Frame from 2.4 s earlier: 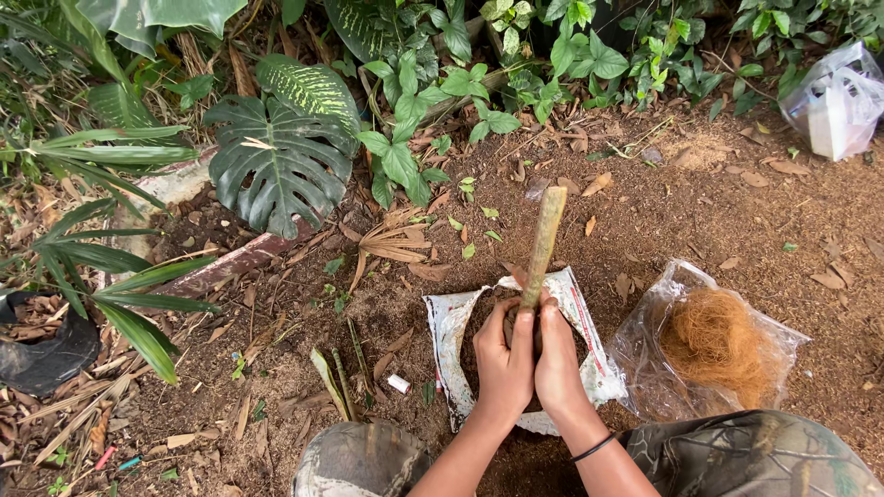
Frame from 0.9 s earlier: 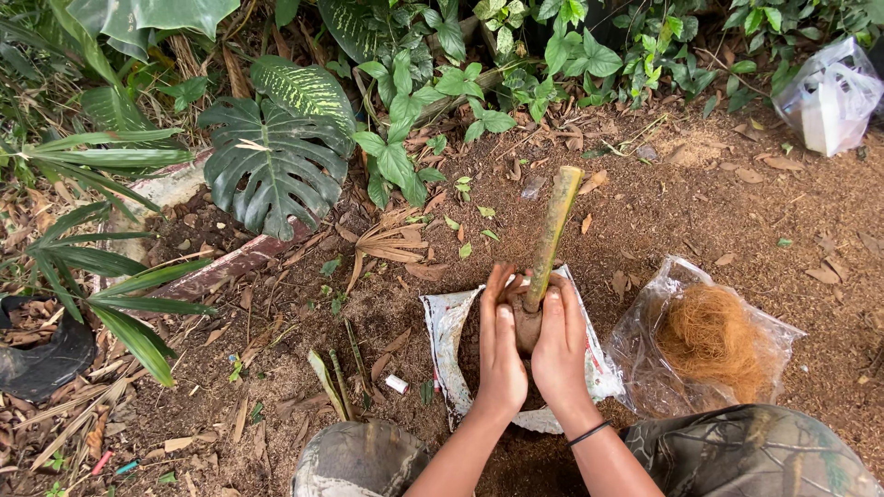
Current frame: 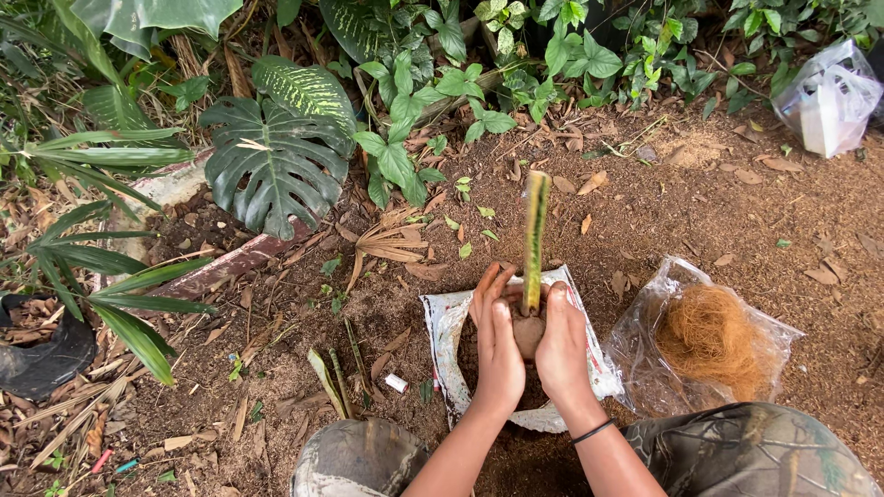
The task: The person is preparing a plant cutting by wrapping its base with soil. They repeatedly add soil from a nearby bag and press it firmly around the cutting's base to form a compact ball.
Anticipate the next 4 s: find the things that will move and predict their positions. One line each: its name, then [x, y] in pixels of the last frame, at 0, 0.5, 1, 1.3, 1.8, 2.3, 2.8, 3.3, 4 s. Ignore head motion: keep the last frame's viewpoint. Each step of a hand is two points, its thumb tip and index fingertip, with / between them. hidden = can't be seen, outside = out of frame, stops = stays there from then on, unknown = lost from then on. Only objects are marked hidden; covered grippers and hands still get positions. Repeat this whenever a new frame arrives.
plant cutting with soil ball: [532, 287] [506, 287] [533, 295] [509, 282] [523, 281] [497, 280] [481, 277] [491, 260] [478, 266]
left hand: [498, 300]/[510, 270] [494, 298]/[518, 309] [495, 308]/[494, 270] [485, 294]/[521, 301] [479, 292]/[507, 262] [477, 280]/[511, 299] [462, 276]/[489, 288] [487, 284]/[487, 255] [471, 277]/[489, 274]
right hand: [556, 291]/[519, 295] [538, 299]/[517, 263] [550, 299]/[511, 306] [546, 304]/[531, 268] [555, 294]/[520, 293] [530, 305]/[525, 263] [478, 366]/[484, 295] [504, 321]/[525, 275] [557, 271]/[547, 268]

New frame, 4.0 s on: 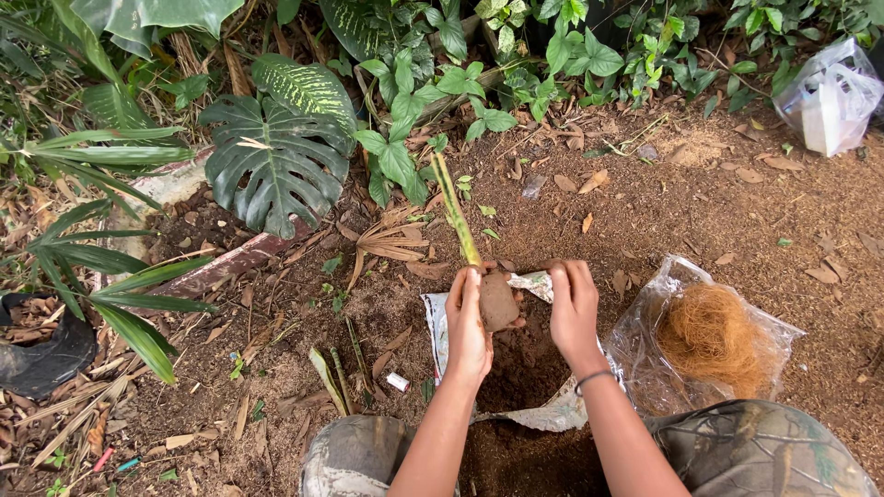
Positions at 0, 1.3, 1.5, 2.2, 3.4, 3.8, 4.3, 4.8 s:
plant cutting with soil ball: [478, 264] [482, 255] [484, 257] [470, 256] [459, 257] [463, 263] [466, 259] [473, 262]
white sack of soil: [522, 356] [502, 342] stops
left hand: [470, 275]/[488, 271] [479, 263]/[495, 254] [483, 266]/[490, 255] [463, 263]/[483, 259] [473, 279]/[458, 256] [482, 291]/[467, 257] [470, 287]/[474, 257] [484, 308]/[474, 256]
right hand: [557, 268]/[547, 265] [526, 363]/[524, 350] [527, 364]/[532, 353] [520, 308]/[520, 302] [493, 295]/[496, 282] [498, 301]/[498, 286] [498, 294]/[498, 284] [498, 291]/[507, 278]

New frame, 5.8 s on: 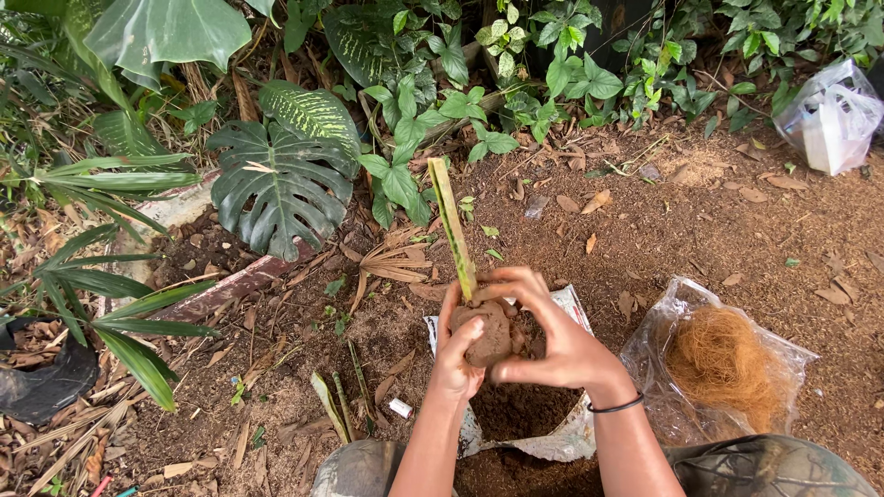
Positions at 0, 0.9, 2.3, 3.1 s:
left hand: [481, 324]/[470, 276] [465, 307]/[474, 283] [466, 304]/[488, 280] [488, 308]/[485, 280]
right hand: [492, 372]/[485, 297] [472, 364]/[463, 305] [486, 366]/[482, 290] [499, 306]/[485, 294]

